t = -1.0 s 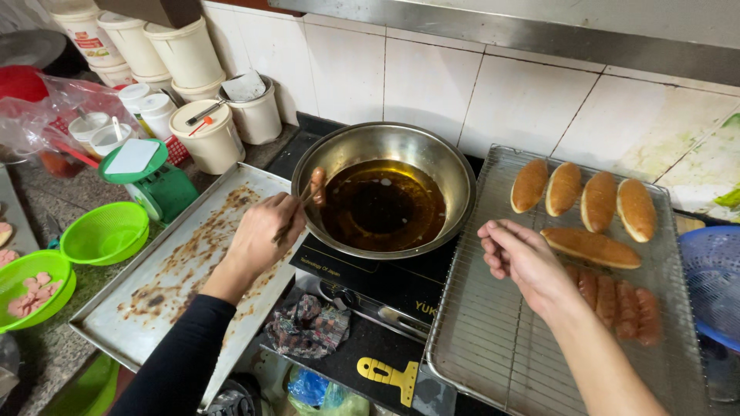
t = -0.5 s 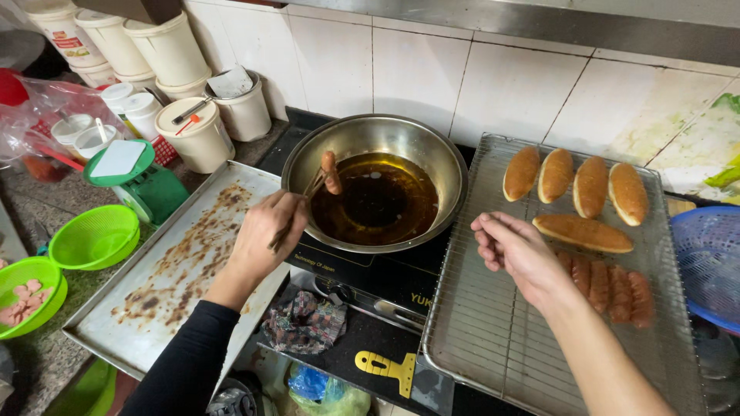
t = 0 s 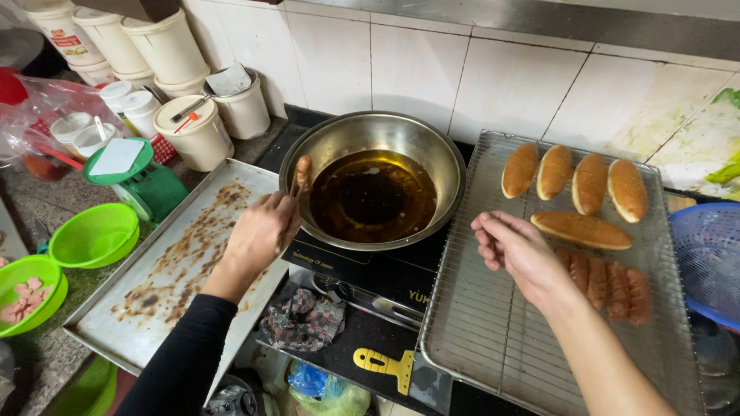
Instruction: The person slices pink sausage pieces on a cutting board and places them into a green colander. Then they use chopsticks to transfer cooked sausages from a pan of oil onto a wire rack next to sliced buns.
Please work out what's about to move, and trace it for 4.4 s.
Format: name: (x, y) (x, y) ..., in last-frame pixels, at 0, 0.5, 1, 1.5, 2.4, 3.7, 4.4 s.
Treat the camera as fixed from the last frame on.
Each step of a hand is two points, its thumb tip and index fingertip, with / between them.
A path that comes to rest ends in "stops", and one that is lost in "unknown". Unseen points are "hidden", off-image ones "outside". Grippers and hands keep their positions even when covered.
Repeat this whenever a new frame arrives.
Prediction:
wooden chopsticks: (289, 214) (290, 210) (339, 224) (477, 249) (472, 238) (270, 258) (278, 269)
fried sausage: (303, 174) (316, 169) (383, 165) (489, 255) (481, 257) stops
left hand: (300, 213)/(291, 209) (293, 218)/(288, 210) (348, 222)/(349, 213) (482, 249)/(480, 252) (482, 227)/(476, 232) (285, 277)/(271, 241) (317, 310)/(303, 310)
right hand: (485, 218)/(477, 231) (487, 222)/(479, 234) (581, 232)/(569, 241) (707, 316)/(693, 324) (649, 308)/(632, 315) (380, 259)/(373, 270) (410, 297)/(402, 308)

